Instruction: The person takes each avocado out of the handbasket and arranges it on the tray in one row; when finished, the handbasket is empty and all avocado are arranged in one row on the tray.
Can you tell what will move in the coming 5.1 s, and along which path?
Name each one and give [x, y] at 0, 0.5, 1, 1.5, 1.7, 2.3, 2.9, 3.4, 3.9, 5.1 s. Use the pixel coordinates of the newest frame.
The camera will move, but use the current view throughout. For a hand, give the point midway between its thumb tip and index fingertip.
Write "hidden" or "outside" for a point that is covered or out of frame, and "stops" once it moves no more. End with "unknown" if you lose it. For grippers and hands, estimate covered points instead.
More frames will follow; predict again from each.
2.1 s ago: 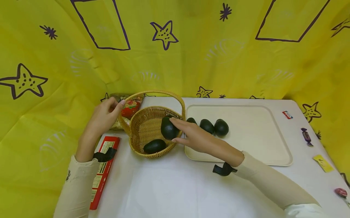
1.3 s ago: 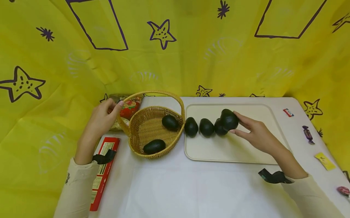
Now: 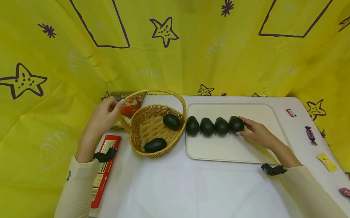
dark green avocado: [155, 145] [155, 145] [155, 145] [155, 145] [155, 145] [155, 145] [154, 145] [156, 138] [157, 137] [153, 132]
right hand: [240, 125] [241, 126] [240, 122] [210, 124] [194, 130] [160, 138] [154, 145] [155, 136] [157, 137] [155, 133]

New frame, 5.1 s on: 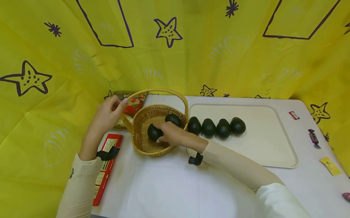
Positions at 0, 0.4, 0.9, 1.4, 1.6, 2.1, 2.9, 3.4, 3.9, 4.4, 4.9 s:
dark green avocado: [155, 132] [162, 128] [199, 124] [250, 117] [261, 120] [258, 126] [254, 127] stops
right hand: [157, 133] [165, 128] [205, 125] [257, 119] [267, 121] [263, 126] [256, 127] [258, 126] [247, 120] [208, 125] [173, 125]

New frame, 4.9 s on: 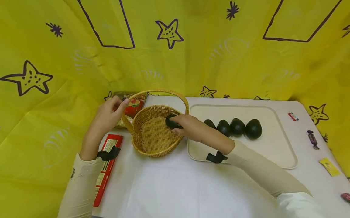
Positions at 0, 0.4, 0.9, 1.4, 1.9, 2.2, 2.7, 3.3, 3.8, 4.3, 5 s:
dark green avocado: [173, 122] [169, 122] [166, 125] [164, 127] [161, 126] [160, 127] [160, 127] [160, 127] [158, 125] [166, 131] [227, 134]
right hand: [173, 126] [165, 124] [172, 122] [168, 126] [165, 125] [163, 126] [162, 128] [163, 131] [159, 125] [170, 131] [234, 136]

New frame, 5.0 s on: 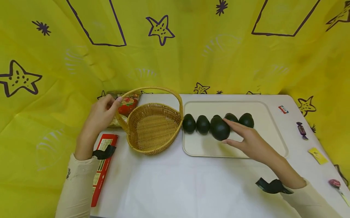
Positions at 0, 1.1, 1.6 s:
dark green avocado: [220, 128] [265, 121] [262, 122]
right hand: [227, 130] [271, 122] [266, 122]

